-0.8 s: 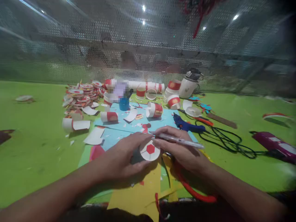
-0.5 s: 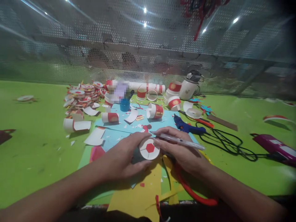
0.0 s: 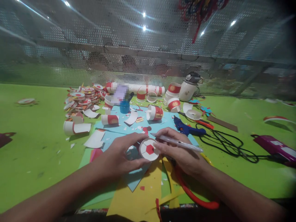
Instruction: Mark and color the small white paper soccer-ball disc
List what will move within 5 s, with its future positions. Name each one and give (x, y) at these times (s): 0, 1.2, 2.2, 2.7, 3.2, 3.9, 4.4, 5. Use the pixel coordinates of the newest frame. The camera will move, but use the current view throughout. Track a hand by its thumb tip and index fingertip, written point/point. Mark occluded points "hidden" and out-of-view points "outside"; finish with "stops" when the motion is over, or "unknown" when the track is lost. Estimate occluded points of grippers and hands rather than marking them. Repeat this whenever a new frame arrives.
white paper soccer-ball disc with red hexagon: (150, 149) (149, 152) (145, 140) (145, 142) stops
silver-white marker pen: (177, 142) (181, 146) (202, 136) (185, 147) (186, 146) (183, 146) stops
left hand: (147, 160)/(149, 138) (147, 164)/(153, 142) (146, 151)/(147, 132) (145, 152)/(145, 133) (145, 152)/(145, 133) (146, 154)/(148, 133) stops
right hand: (154, 144)/(157, 139) (155, 147)/(159, 146) (175, 130)/(168, 134) (157, 144)/(159, 148) (159, 143)/(160, 148) (158, 146)/(157, 150) stops

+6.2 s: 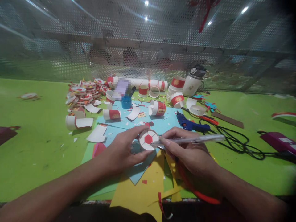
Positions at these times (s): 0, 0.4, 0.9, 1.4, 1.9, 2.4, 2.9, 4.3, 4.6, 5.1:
silver-white marker pen: (187, 141) (186, 140) (187, 141) (186, 142) (186, 141) (186, 142) (186, 143) (183, 136) (182, 140) (199, 135)
left hand: (148, 150)/(150, 129) (148, 151)/(150, 130) (148, 150)/(150, 130) (148, 151)/(150, 131) (149, 151)/(151, 131) (148, 151)/(150, 133) (148, 151)/(151, 132) (151, 153)/(157, 131) (152, 150)/(154, 131) (149, 148)/(149, 128)
right hand: (160, 140)/(161, 145) (159, 141)/(161, 146) (160, 141)/(161, 146) (160, 143)/(161, 148) (160, 141)/(161, 147) (160, 144)/(161, 149) (161, 146)/(162, 151) (159, 137)/(159, 133) (157, 142)/(157, 134) (169, 130)/(167, 142)

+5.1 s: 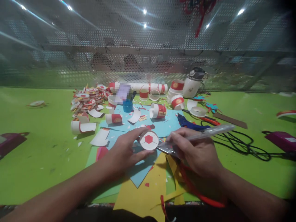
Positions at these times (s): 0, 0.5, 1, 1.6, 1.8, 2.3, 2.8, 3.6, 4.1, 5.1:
silver-white marker pen: (197, 136) (185, 141) (185, 141) (185, 142) (185, 142) (185, 143) (183, 143) (185, 140) (184, 141) (198, 131)
right hand: (169, 132)/(167, 143) (160, 141)/(161, 147) (161, 141)/(162, 146) (160, 141)/(163, 149) (160, 141)/(162, 148) (160, 144)/(163, 150) (161, 145)/(163, 153) (161, 140)/(164, 147) (161, 142)/(163, 148) (175, 124)/(168, 127)

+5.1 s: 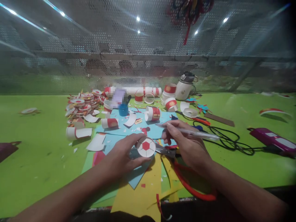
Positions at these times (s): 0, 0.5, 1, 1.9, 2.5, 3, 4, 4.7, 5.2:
white paper soccer-ball disc with red hexagon: (146, 147) (148, 144) (149, 155) (147, 146) (146, 143) (144, 142) (147, 150) (144, 149) (144, 149)
silver-white marker pen: (186, 131) (174, 138) (173, 142) (173, 138) (175, 138) (181, 134) (174, 138) (176, 142) (176, 142)
left hand: (146, 157)/(146, 138) (146, 155)/(148, 136) (147, 169)/(157, 148) (146, 158)/(147, 138) (145, 154)/(146, 136) (144, 152)/(145, 134) (145, 163)/(149, 140) (145, 160)/(148, 142) (145, 160)/(147, 143)
right hand: (166, 126)/(161, 129) (154, 140)/(154, 138) (155, 142)/(155, 143) (157, 144)/(155, 140) (157, 136)/(156, 135) (166, 129)/(158, 138) (156, 143)/(156, 146) (154, 148)/(155, 150) (154, 149)/(155, 152)

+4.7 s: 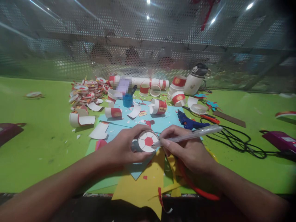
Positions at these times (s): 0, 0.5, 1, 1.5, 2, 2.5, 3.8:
white paper soccer-ball disc with red hexagon: (148, 141) (149, 142) (148, 142) (148, 143) (148, 143) (148, 144) (150, 148)
left hand: (149, 153)/(153, 134) (149, 153)/(152, 135) (148, 153)/(152, 136) (149, 154)/(153, 138) (148, 154)/(153, 139) (149, 154)/(153, 137) (148, 158)/(156, 141)
right hand: (160, 141)/(161, 143) (159, 143)/(161, 146) (159, 142)/(161, 145) (160, 142)/(161, 146) (160, 143)/(161, 147) (161, 143)/(161, 147) (160, 151)/(161, 153)

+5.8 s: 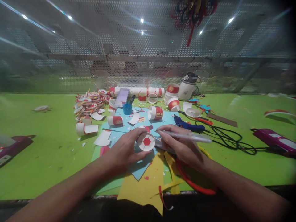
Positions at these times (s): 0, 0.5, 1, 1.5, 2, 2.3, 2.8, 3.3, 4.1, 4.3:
white paper soccer-ball disc with red hexagon: (147, 142) (147, 143) (147, 143) (147, 144) (148, 145) (148, 145) (146, 142) (145, 140) (134, 126) (133, 125)
silver-white marker pen: (183, 136) (184, 137) (183, 132) (181, 132) (178, 134) (177, 135) (188, 131) (178, 124) (184, 126) hidden
left hand: (147, 150)/(148, 133) (149, 152)/(147, 135) (150, 155)/(147, 138) (151, 156)/(146, 139) (151, 156)/(147, 139) (151, 156)/(148, 140) (149, 151)/(146, 137) (148, 147)/(147, 138) (137, 129)/(133, 124) (138, 128)/(132, 124)
right hand: (159, 133)/(156, 134) (161, 130)/(158, 131) (161, 133)/(159, 141) (159, 134)/(162, 139) (156, 137)/(160, 144) (155, 139)/(158, 145) (165, 125)/(162, 129) (165, 122)/(161, 117) (180, 127)/(182, 120) (174, 124)/(175, 117)

